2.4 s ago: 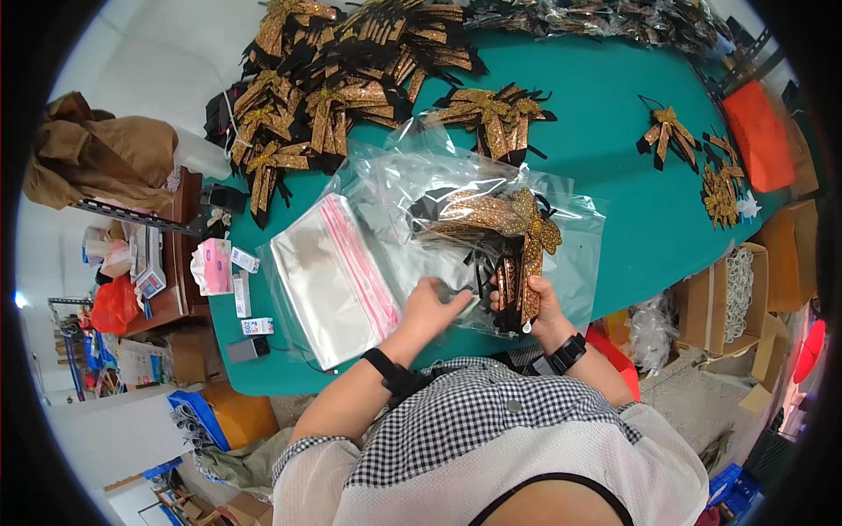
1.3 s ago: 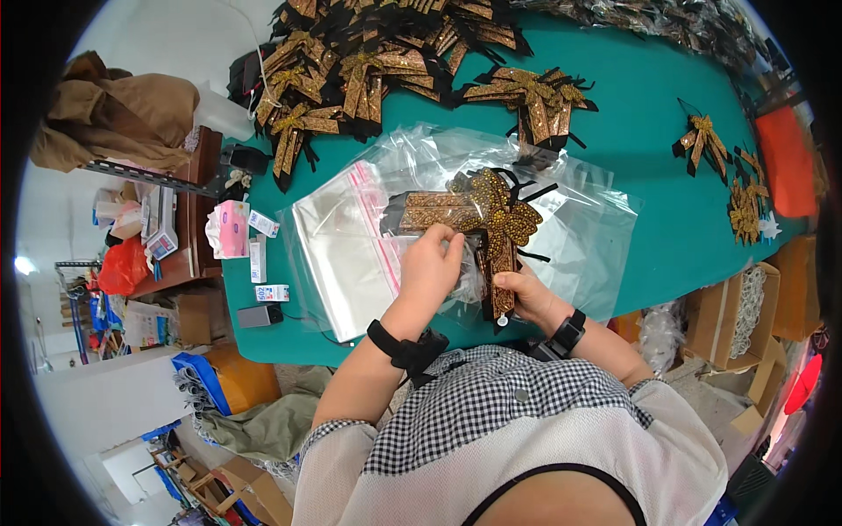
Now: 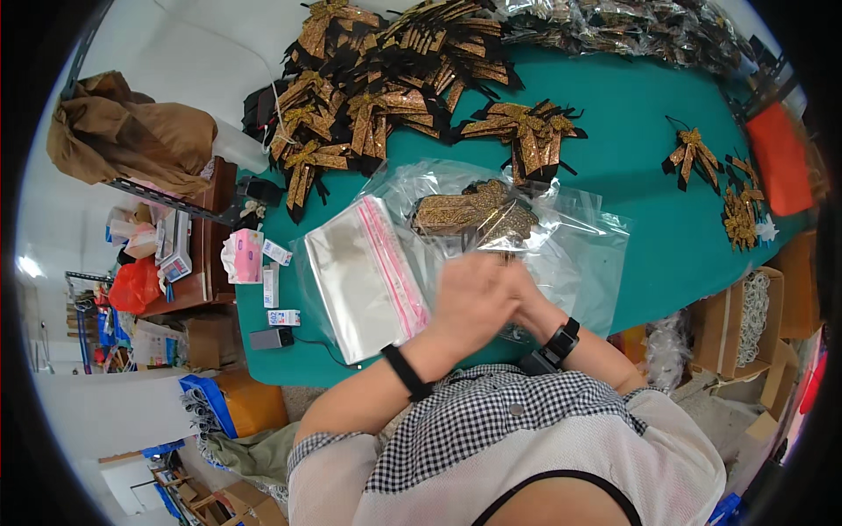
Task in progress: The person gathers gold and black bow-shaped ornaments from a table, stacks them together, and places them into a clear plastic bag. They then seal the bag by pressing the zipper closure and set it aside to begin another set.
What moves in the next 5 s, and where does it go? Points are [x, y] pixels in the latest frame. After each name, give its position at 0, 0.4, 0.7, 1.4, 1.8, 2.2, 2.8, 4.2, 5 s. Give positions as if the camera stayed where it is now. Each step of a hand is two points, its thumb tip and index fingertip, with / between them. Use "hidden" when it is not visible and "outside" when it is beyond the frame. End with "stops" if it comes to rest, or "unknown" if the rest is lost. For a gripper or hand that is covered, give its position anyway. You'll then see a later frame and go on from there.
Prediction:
stack of gold and black bows: [484, 218] [479, 202] [477, 216] [468, 217] [451, 210] [471, 186] [448, 188] [443, 174] [447, 175]
clear plastic bag: [454, 224] [446, 227] [451, 241] [446, 235] [444, 231] [454, 217] [442, 220] [446, 213] [455, 227]
left hand: [514, 305]/[515, 281] [460, 314]/[456, 311] [454, 328]/[449, 330] [459, 308]/[441, 291] [512, 239]/[521, 208] [536, 247]/[538, 235] [524, 258]/[530, 235] [477, 263]/[466, 255] [458, 287]/[458, 289]
right hand: [484, 276]/[484, 258] [483, 257]/[476, 257] [486, 267]/[480, 266] [481, 243]/[479, 241] [450, 241]/[459, 219] [470, 239]/[480, 204] [473, 238]/[479, 202] [459, 219]/[479, 200] [478, 226]/[511, 199]

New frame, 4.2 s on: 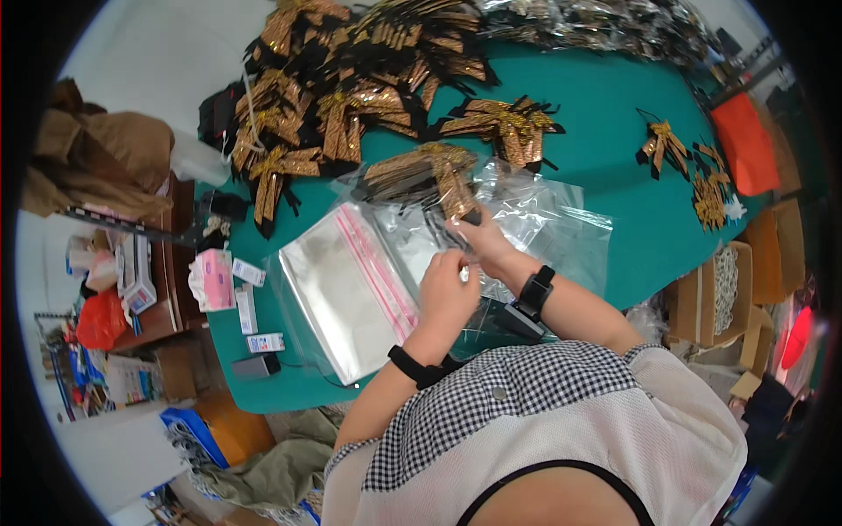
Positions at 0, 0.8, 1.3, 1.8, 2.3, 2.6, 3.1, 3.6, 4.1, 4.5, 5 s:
stack of gold and black bows: [432, 178] [428, 178] [414, 177] [414, 179] [408, 181] stops
clear plastic bag: [432, 217] [440, 231] [434, 233] stops
stack of gold and black bows: [508, 128] [508, 128] [508, 128] [508, 128] [508, 128] [508, 128] [509, 127] [549, 94] [533, 180] [518, 219] [522, 216]
left hand: [475, 267]/[463, 260] [455, 293]/[454, 295] [469, 307]/[464, 304] [470, 302]/[465, 303] [461, 312]/[447, 302] [509, 156]/[481, 153] [511, 143]/[504, 151] [541, 132]/[539, 126] [537, 196]/[538, 194] [515, 226]/[524, 219] [517, 238]/[528, 235]
right hand: [450, 223]/[464, 202] [463, 228]/[491, 198] [451, 214]/[470, 178] [450, 220]/[463, 177] [531, 273]/[516, 265] [545, 155]/[536, 160] [515, 135]/[507, 143] [552, 136]/[552, 115] [550, 210]/[546, 176] [547, 234]/[543, 189] [588, 208]/[576, 157]

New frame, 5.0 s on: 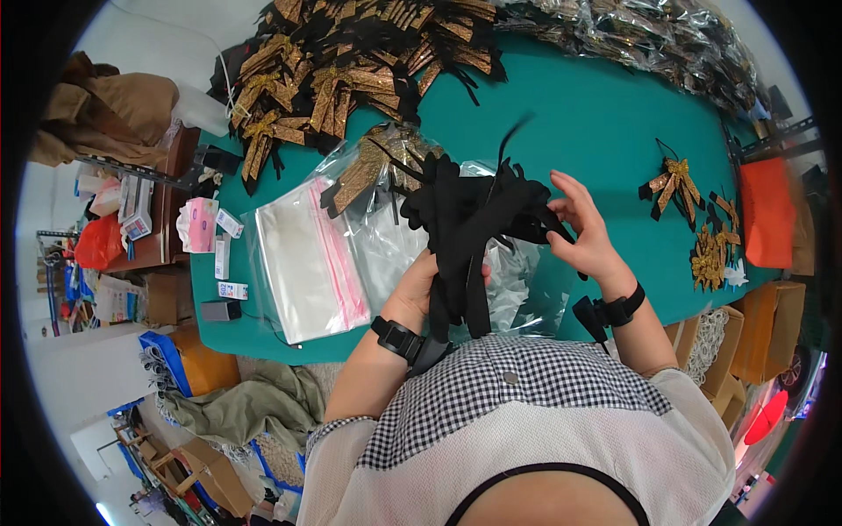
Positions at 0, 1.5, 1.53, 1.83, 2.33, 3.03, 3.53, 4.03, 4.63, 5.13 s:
stack of gold and black bows: [467, 230] [492, 220] [493, 219] [487, 213] [513, 231] [525, 231] [531, 229] [534, 230] [546, 227] [542, 221]
left hand: [459, 250]/[479, 247] [491, 269]/[515, 247] [490, 267]/[516, 246] [505, 260]/[510, 229] [503, 231]/[513, 234] [505, 242]/[513, 243] [512, 242]/[524, 238] [532, 262]/[529, 243] [519, 254]/[516, 238] [514, 224]/[508, 207]
right hand: [553, 236]/[553, 177] [569, 210]/[549, 184] [568, 211]/[547, 190] [560, 210]/[545, 183] [520, 233]/[517, 230] [548, 229]/[539, 216] [552, 226]/[541, 223] [533, 249]/[532, 219] [568, 235]/[556, 215] [566, 240]/[576, 218]

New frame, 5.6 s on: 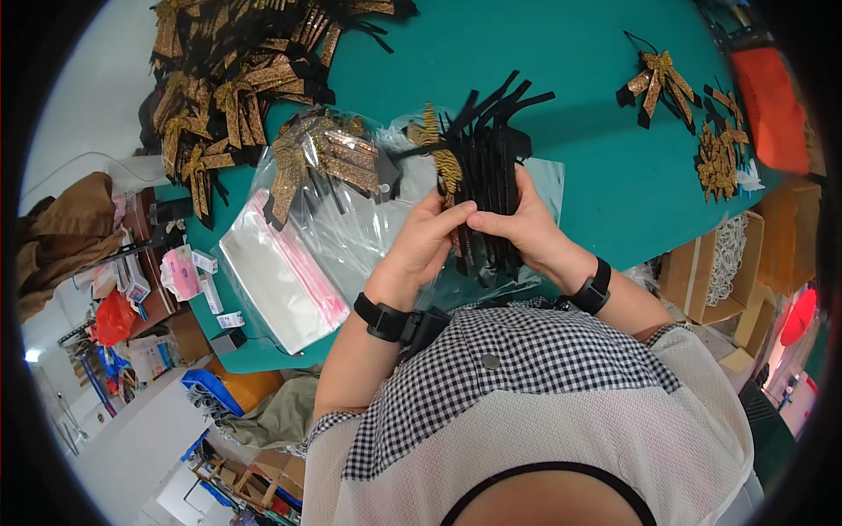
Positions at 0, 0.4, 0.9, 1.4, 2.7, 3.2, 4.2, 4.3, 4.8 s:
stack of gold and black bows: [478, 184] [485, 173] [484, 143] [404, 127] [201, 217] [200, 200] [378, 63] [375, 72] [410, 109]
gold and black bow: hidden hidden hidden hidden outside outside [485, 47] [500, 25] [445, 113]
gold and black bow: hidden hidden hidden hidden hidden outside [487, 57] stops
left hand: [465, 199]/[472, 184] [447, 192]/[458, 172] [483, 183]/[489, 163] [409, 150]/[436, 136] [219, 249]/[244, 207] [211, 224]/[258, 199] [414, 110]/[426, 77] [419, 110]/[422, 81] [444, 138]/[445, 119]
right hand: [472, 216]/[489, 165] [497, 204]/[500, 160] [487, 198]/[499, 133] [404, 154]/[418, 102] outside outside [517, 73]/[520, 79] [524, 66]/[525, 68] [477, 137]/[468, 111]

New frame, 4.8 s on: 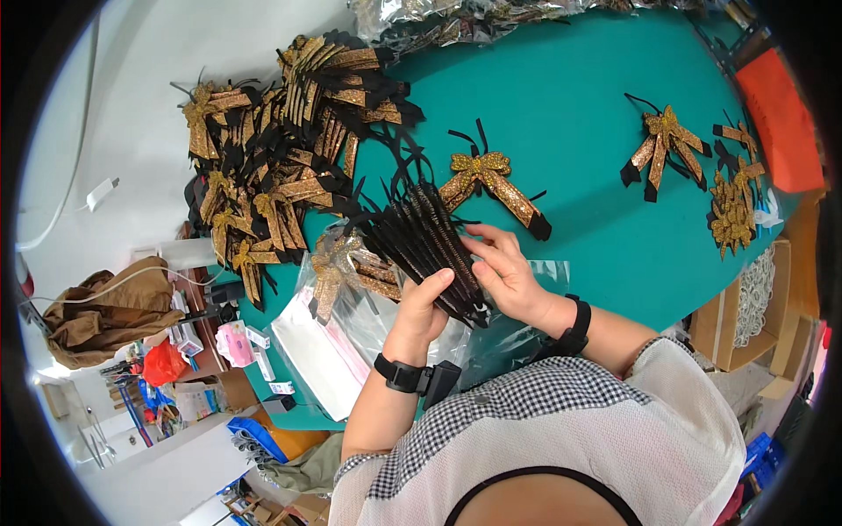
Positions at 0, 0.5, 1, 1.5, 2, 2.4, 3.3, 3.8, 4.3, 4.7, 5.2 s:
stack of gold and black bows: [418, 243] [395, 246] [359, 275] [427, 303] [491, 318] [528, 331] [504, 349] [512, 346] [527, 354] [525, 382] [530, 386]
gold and black bow: [482, 178] [481, 181] [512, 187] [522, 256] hidden hidden hidden hidden hidden hidden hidden
left hand: [448, 270]/[451, 245] [421, 274]/[432, 252] [385, 316]/[407, 274] [463, 349]/[463, 309] [516, 385]/[521, 341] [536, 400]/[541, 345] [509, 367]/[531, 367] [524, 366]/[544, 361] [520, 360]/[550, 364] [438, 384]/[505, 354] [436, 364]/[490, 365]
right hand: [477, 265]/[469, 239] [498, 196]/[514, 189] [530, 205]/[511, 211] [522, 273]/[526, 264] [495, 384]/[518, 303] [511, 391]/[525, 346] [508, 385]/[519, 353] [504, 384]/[519, 355] [514, 395]/[540, 360] [516, 424]/[533, 385] [519, 413]/[521, 400]

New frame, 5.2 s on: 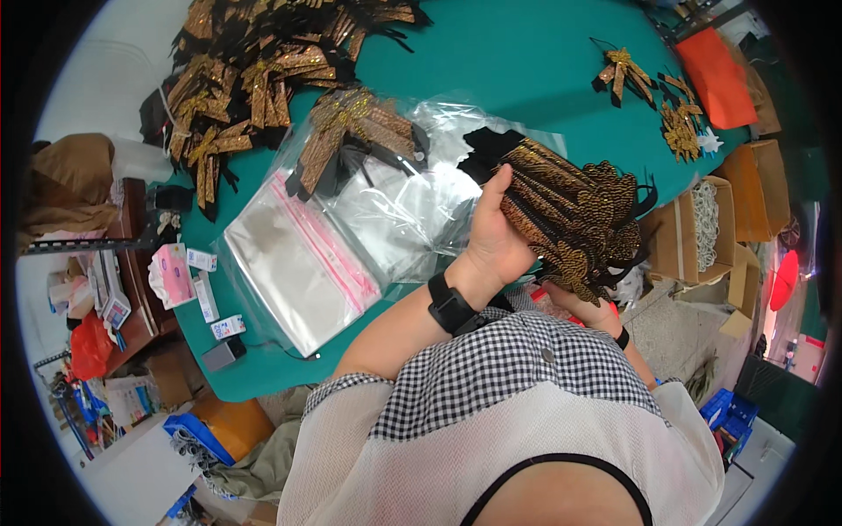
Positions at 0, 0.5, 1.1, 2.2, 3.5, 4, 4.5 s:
clear plastic bag: [382, 185] [382, 185] [390, 187] [373, 175] [383, 166] [390, 165] [391, 168]
stack of gold and black bows: [572, 217] [578, 204] [594, 212] [521, 179] [484, 151] [479, 138] [474, 138]
left hand: [498, 159]/[550, 162] [512, 157]/[556, 163] [426, 214]/[416, 191] [448, 189]/[427, 138] [477, 151]/[465, 148] [432, 198]/[425, 193] [442, 205]/[437, 207]
right hand: [543, 293]/[542, 277] [561, 281]/[563, 259] [591, 274]/[578, 238] [520, 228]/[509, 208] [480, 192]/[463, 186] [479, 151]/[472, 154] [468, 141]/[465, 145]

